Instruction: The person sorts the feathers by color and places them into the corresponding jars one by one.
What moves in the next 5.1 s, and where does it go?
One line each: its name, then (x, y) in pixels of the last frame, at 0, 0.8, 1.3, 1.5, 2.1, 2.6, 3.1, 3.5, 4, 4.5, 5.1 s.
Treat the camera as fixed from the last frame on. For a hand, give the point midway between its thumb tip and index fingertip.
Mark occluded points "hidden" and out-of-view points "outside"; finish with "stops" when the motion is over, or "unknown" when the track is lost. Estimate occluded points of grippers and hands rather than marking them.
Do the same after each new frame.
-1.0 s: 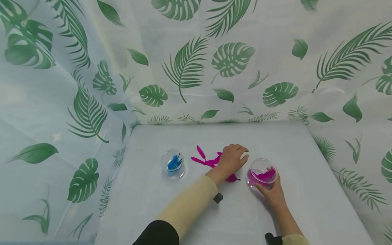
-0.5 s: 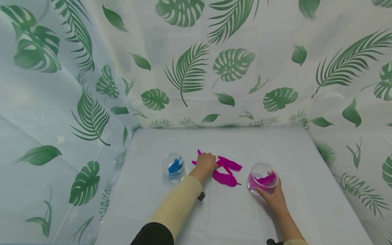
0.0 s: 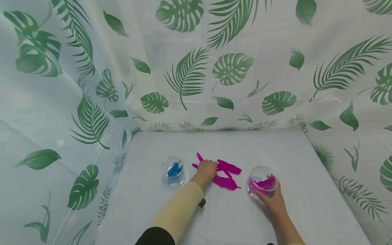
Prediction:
slim magenta feather: (216, 167) (228, 158) (259, 161) (264, 171) hidden hidden hidden hidden hidden hidden hidden
broad magenta feather: (225, 182) (225, 182) (225, 182) (225, 182) (225, 182) (225, 182) (225, 182) (225, 182) (231, 186) (233, 188) (241, 166)
left hand: (220, 170) (233, 160) (262, 163) (268, 172) (266, 175) (230, 173) (226, 179) (236, 180) (235, 182) (236, 184) (244, 164)

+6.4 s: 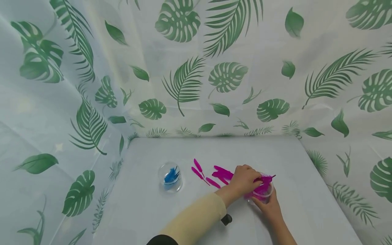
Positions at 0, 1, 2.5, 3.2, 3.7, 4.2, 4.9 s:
slim magenta feather: (213, 182) (213, 182) (213, 182) (222, 187) (222, 187) (225, 185) (237, 162)
left hand: (268, 180) (256, 173) (226, 187) (226, 185) (226, 186) (228, 185) (246, 163)

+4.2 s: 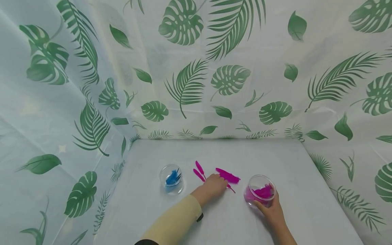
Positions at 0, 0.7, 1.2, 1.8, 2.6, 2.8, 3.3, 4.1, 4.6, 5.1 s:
slim magenta feather: (227, 188) (239, 164) (263, 172) hidden hidden hidden hidden hidden hidden hidden
slim magenta feather: (199, 175) (199, 175) (199, 175) (199, 175) (199, 175) (200, 176) (201, 179) (206, 181) (207, 180) (213, 173)
left hand: (230, 188) (248, 166) (270, 173) (267, 186) (251, 172) (227, 170) (212, 181) (213, 182) (213, 181) (219, 174)

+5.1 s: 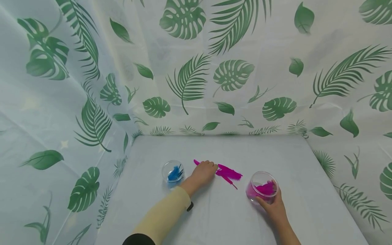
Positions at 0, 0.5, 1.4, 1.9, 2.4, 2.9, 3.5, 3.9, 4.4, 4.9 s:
slim magenta feather: (215, 169) (226, 162) (258, 163) (271, 176) (271, 183) hidden hidden hidden hidden hidden
slim magenta feather: (197, 163) (197, 163) (197, 163) (197, 163) (197, 163) (197, 163) (197, 163) (197, 163) (202, 166) (205, 168)
left hand: (221, 171) (231, 163) (264, 164) (276, 176) (276, 183) (271, 188) (266, 174) (240, 157) (218, 162) (211, 169)

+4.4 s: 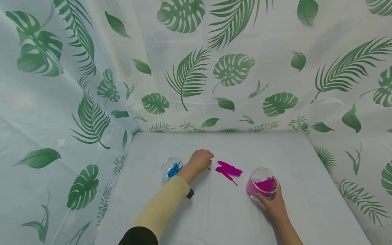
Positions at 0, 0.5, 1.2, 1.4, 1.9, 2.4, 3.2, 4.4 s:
slim magenta feather: (203, 164) (205, 165) (206, 167) (207, 167) (209, 163) (211, 168) (219, 153) (266, 166)
left hand: (218, 159) (211, 166) (210, 168) (210, 168) (213, 166) (213, 169) (221, 158) (272, 168)

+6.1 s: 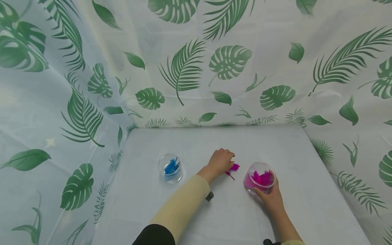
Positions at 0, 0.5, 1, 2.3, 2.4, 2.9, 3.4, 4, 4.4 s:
fluffy magenta feather: (233, 167) (232, 171) (232, 171) (256, 152) (262, 154) (269, 167) (267, 168) (267, 175) (266, 174)
slim magenta feather: hidden (230, 175) hidden (223, 171) (223, 171) (223, 171) (223, 171) (223, 171) hidden
left hand: (240, 159) (235, 169) (234, 170) (260, 153) (265, 155) (273, 166) (271, 169) (268, 173) (252, 155)

